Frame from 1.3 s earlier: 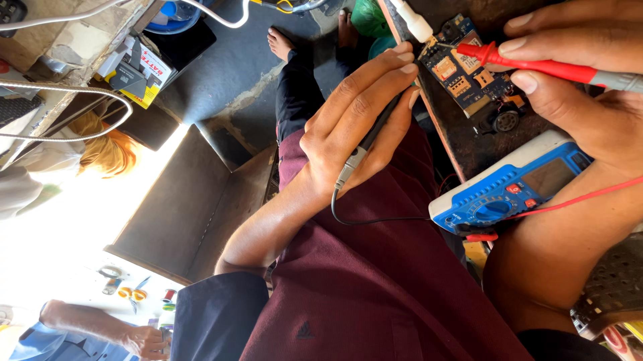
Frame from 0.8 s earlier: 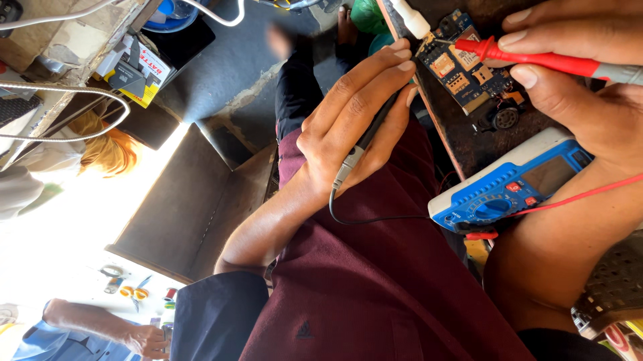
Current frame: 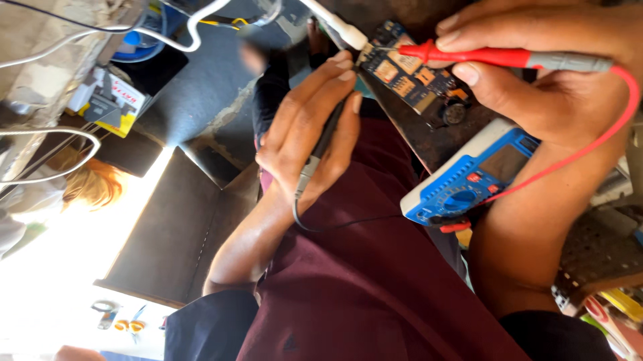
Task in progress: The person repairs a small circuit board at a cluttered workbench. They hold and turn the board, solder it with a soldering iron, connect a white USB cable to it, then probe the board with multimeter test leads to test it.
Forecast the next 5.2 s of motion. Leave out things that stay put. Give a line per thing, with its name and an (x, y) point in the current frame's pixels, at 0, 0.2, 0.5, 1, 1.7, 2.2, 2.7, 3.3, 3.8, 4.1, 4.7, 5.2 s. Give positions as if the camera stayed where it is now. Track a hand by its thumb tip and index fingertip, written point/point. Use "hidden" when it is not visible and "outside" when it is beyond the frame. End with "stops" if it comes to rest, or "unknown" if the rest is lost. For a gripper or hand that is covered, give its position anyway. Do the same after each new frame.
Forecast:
black multimeter probe: (325, 135) (330, 134) (334, 131) (338, 137) (346, 142) (348, 145) (356, 148) stops
left hand: (355, 84)/(359, 92) (361, 84)/(360, 95) (363, 85)/(365, 89) (368, 85)/(366, 86) (376, 95)/(360, 85) (378, 93)/(362, 83) (375, 90)/(367, 85) (372, 88)/(367, 85) (375, 88)/(368, 84) stops

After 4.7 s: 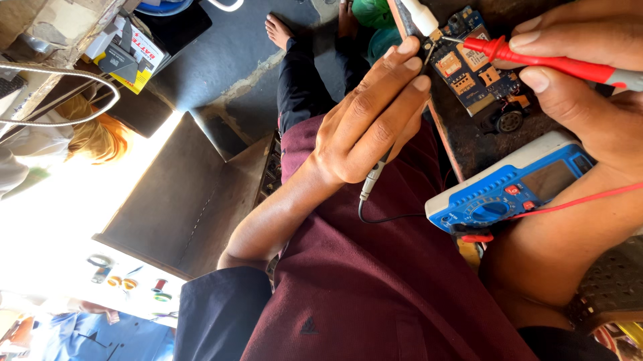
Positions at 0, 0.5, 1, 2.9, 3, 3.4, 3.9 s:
red multimeter probe: (558, 63) (557, 62) (558, 65) (613, 163) (616, 156) (630, 119) (630, 119)
black multimeter probe: (392, 141) (393, 142) (390, 142) (359, 127) (367, 106) hidden hidden
white USB cable: (421, 15) (421, 15) (421, 15) (421, 15) (421, 15) (421, 15) outside
left hand: (423, 81)/(418, 74) (424, 81)/(418, 73) (420, 73)/(413, 71) (371, 102)/(368, 97) (380, 91)/(379, 89) (398, 73)/(424, 53) (388, 63)/(398, 40)
right hand: (540, 90)/(529, 59) (541, 90)/(530, 60) (548, 89)/(536, 59) (628, 156)/(603, 145) unknown

